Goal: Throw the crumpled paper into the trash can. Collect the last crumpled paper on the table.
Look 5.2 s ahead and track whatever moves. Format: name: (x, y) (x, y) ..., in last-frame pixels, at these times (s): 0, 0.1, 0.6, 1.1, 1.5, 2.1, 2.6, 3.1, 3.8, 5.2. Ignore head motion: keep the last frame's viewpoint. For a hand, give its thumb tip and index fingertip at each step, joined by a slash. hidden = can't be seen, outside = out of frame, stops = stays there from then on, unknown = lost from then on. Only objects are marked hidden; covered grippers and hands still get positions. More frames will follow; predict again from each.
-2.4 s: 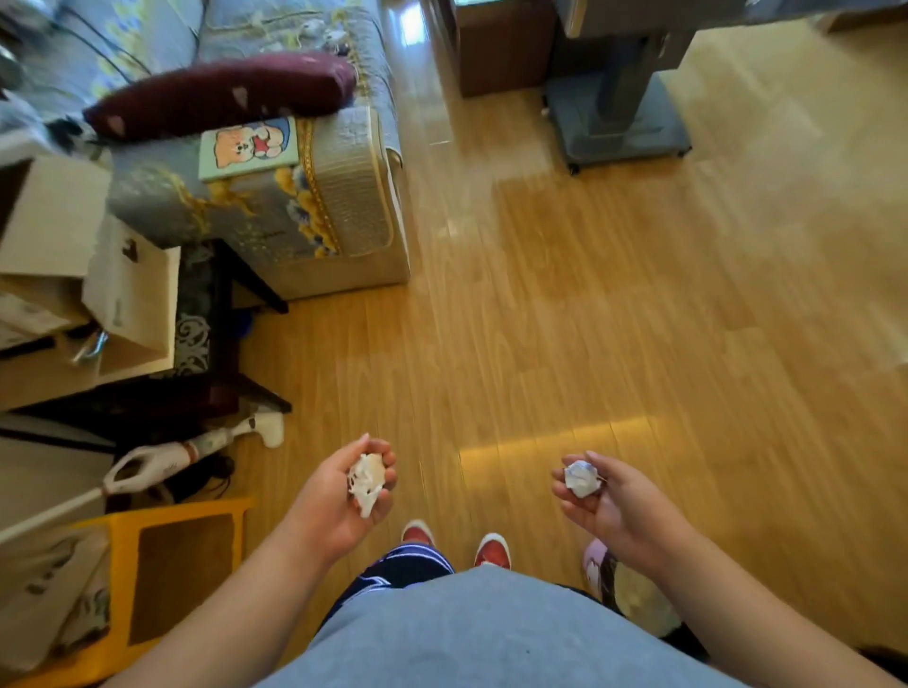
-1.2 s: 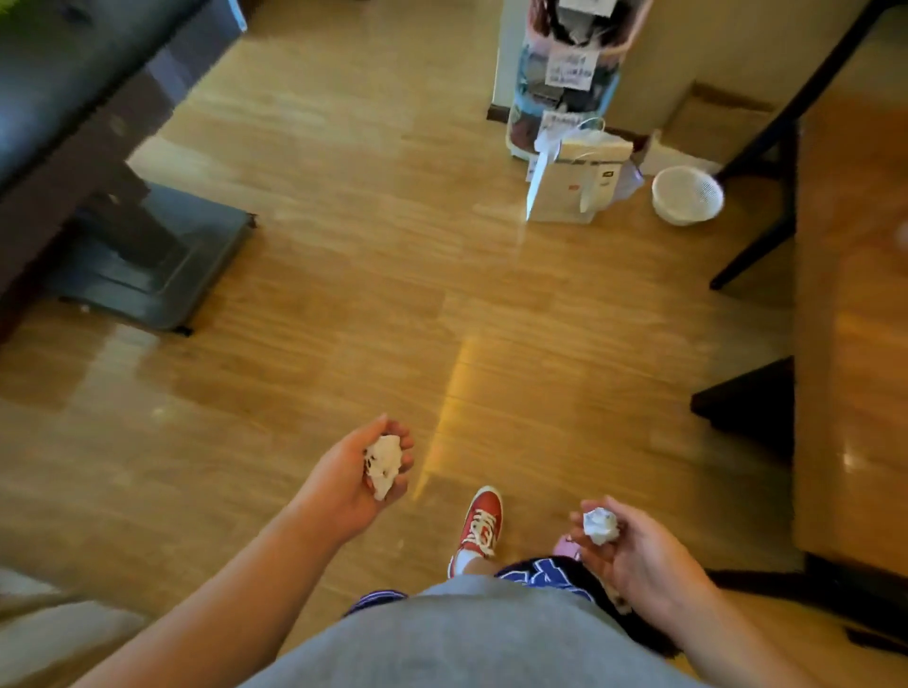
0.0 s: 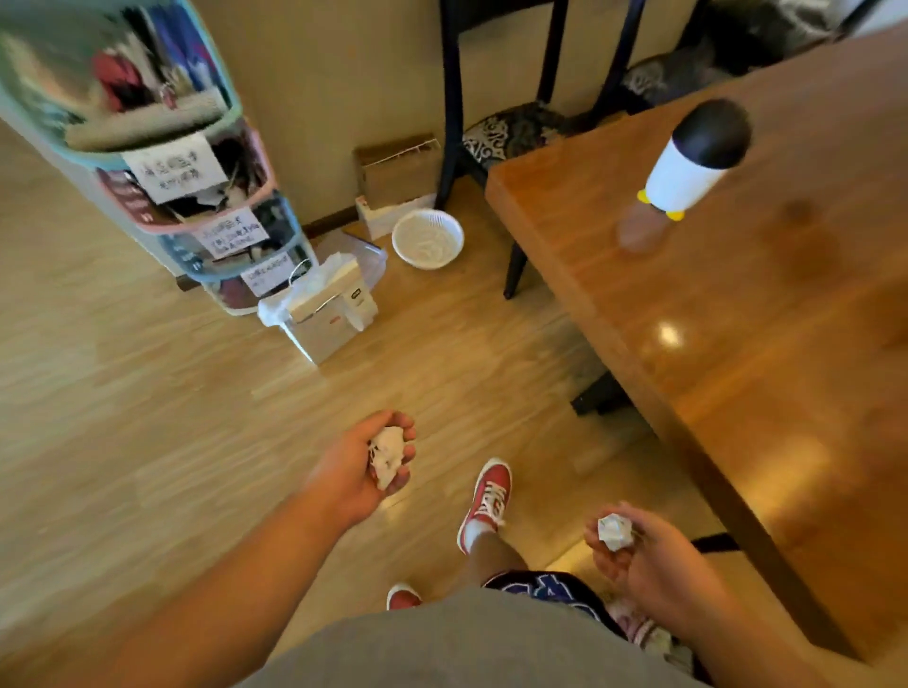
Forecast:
crumpled off-white paper: (386, 454) (420, 403) (434, 298) (510, 143) (615, 93) (668, 76) hidden hidden hidden hidden
crumpled white paper ball: (614, 532) (628, 506) (615, 305) (651, 161) (817, 72) hidden hidden hidden hidden hidden
left hand: (396, 414)/(409, 424) (431, 368)/(443, 377) (443, 273)/(455, 278) (530, 125)/(534, 138) (638, 76)/(640, 84) (686, 61)/(693, 64) (785, 94)/(769, 117) (626, 115)/(620, 128) (527, 327)/(516, 322) outside
right hand: (614, 507)/(596, 513) (630, 481)/(611, 488) (620, 286)/(599, 295) (662, 140)/(640, 155) (850, 43)/(814, 60) (808, 99)/(779, 118) (756, 190)/(735, 206) (684, 286)/(666, 290) (511, 485)/(496, 480) outside

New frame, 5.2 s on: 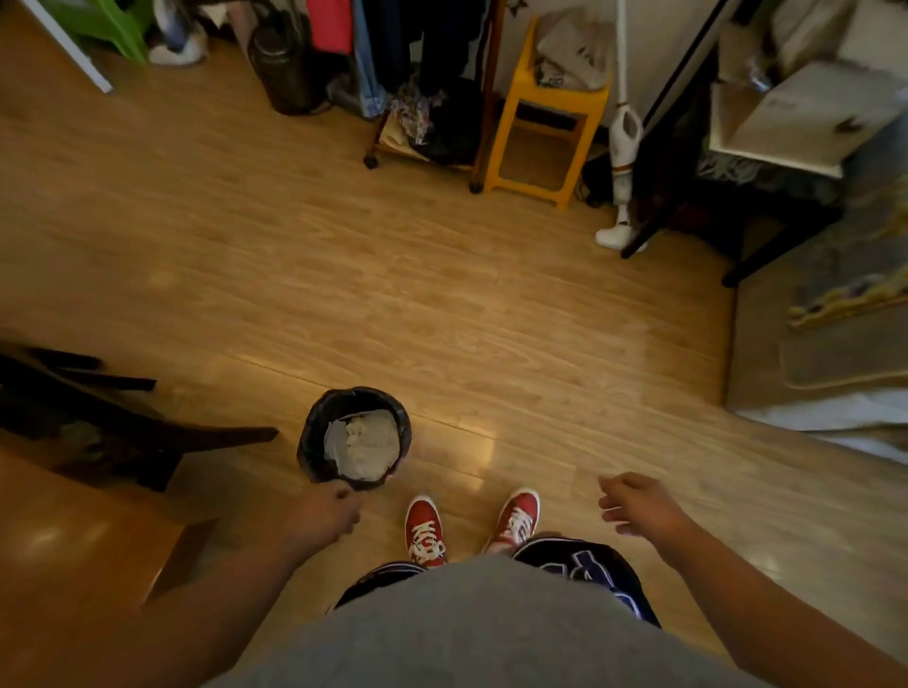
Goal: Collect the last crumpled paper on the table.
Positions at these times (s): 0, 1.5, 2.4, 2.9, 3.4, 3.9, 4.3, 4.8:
left hand: (361, 494)/(360, 511) (240, 226)/(248, 235) (113, 191)/(114, 188) outside outside outside outside outside
right hand: (599, 480)/(601, 496) (377, 116)/(389, 120) (118, 48)/(131, 51) (11, 13)/(27, 18) outside outside outside outside

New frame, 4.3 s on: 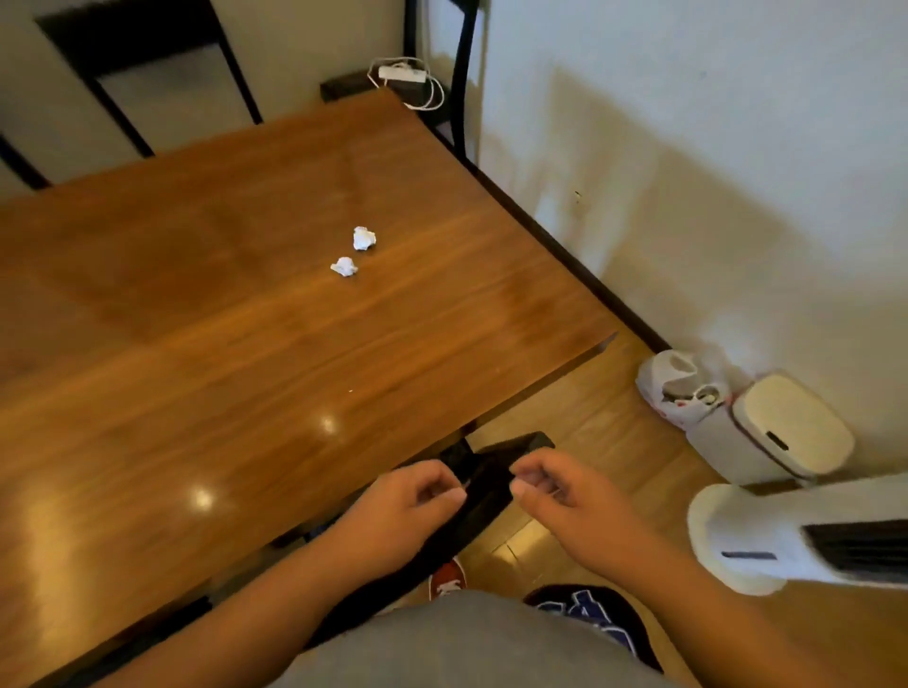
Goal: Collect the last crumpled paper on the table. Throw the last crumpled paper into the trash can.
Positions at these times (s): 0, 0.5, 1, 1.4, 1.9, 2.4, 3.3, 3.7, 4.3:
crumpled white paper ball: (343, 267) (343, 267) (343, 267) (351, 271) (362, 333) (380, 441) outside outside outside
crumpled white paper ball: (363, 238) (363, 238) (363, 238) (362, 242) (392, 270) (464, 367) (510, 573) outside outside
left hand: (466, 492)/(472, 493) (393, 319)/(372, 304) (369, 265)/(330, 256) (357, 263)/(339, 254) (362, 304)/(370, 308) (367, 407)/(384, 407) outside outside outside
right hand: (513, 486)/(505, 474) (441, 310)/(439, 302) (381, 244)/(367, 218) (359, 248)/(349, 228) (381, 267)/(380, 268) (443, 354)/(440, 375) (481, 596)/(491, 613) outside outside

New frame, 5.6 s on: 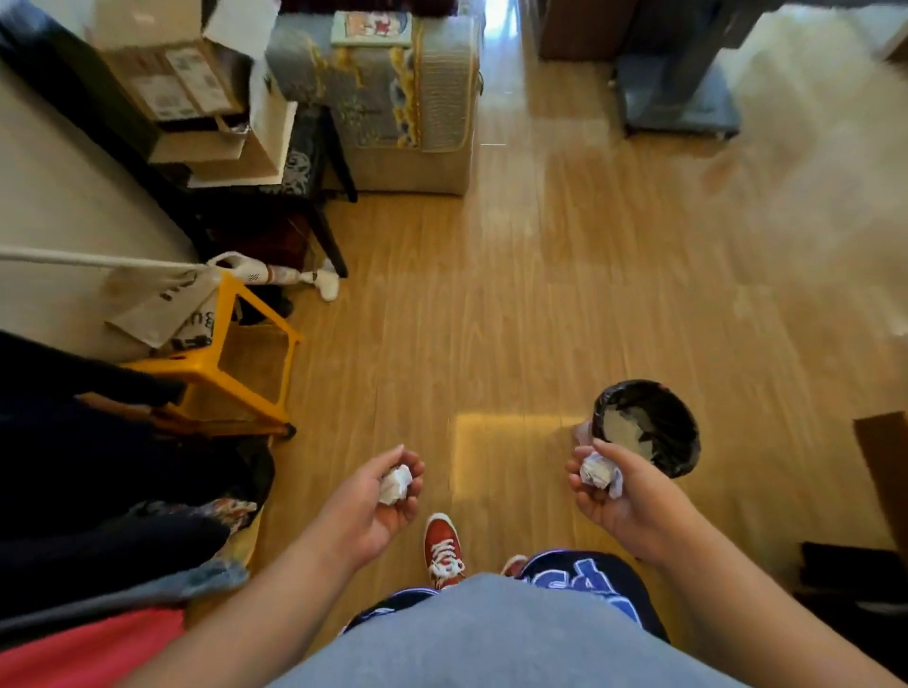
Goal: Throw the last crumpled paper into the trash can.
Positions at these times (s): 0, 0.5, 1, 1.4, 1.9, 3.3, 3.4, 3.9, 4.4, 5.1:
crumpled white paper ball: (394, 485) (500, 272) (494, 190) (543, 93) (747, 78) outside outside outside outside outside
crumpled white paper ball: (600, 472) (670, 369) (645, 188) (672, 143) (777, 211) outside outside outside outside hidden
left hand: (406, 451)/(415, 461) (511, 255)/(519, 257) (503, 179)/(513, 180) (555, 88)/(560, 87) (766, 78)/(769, 74) outside outside outside outside outside
right hand: (588, 444)/(572, 454) (662, 346)/(643, 355) (638, 173)/(630, 178) (670, 133)/(660, 133) (783, 206)/(774, 200) outside outside outside outside outside

